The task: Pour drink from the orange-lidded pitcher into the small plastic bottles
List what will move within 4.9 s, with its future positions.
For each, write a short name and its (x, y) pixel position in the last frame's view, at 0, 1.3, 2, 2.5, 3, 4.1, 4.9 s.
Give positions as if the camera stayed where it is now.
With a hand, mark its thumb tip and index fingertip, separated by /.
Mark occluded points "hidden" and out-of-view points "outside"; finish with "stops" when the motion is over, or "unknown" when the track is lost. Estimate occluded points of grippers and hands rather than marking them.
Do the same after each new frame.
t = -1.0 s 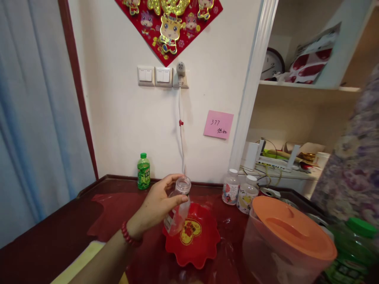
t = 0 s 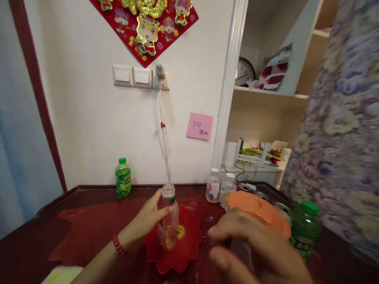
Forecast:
clear pitcher with orange lid: (256, 225) (256, 225) (251, 233) (251, 210) (220, 196) hidden (216, 212)
left hand: (174, 205)/(174, 190) (174, 213)/(174, 191) (174, 218)/(174, 194) (175, 220)/(174, 198) (173, 223)/(174, 202) (174, 231)/(176, 204) (172, 221)/(175, 198)
right hand: (206, 252)/(203, 248) (287, 209)/(272, 206) (283, 214)/(274, 221) (291, 177)/(288, 196) (248, 171)/(253, 186) unknown

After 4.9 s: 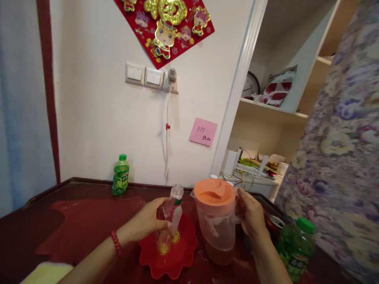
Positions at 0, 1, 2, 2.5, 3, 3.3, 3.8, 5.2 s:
clear pitcher with orange lid: (216, 219) (210, 217) (224, 214) (220, 211) (216, 208) (217, 207) (220, 205) (220, 201)
left hand: (168, 224)/(174, 200) (172, 222)/(175, 199) (172, 233)/(176, 206) (173, 237)/(177, 210) (173, 238)/(177, 211) stops
right hand: (239, 189)/(241, 202) (234, 191)/(227, 190) (249, 184)/(244, 186) unknown

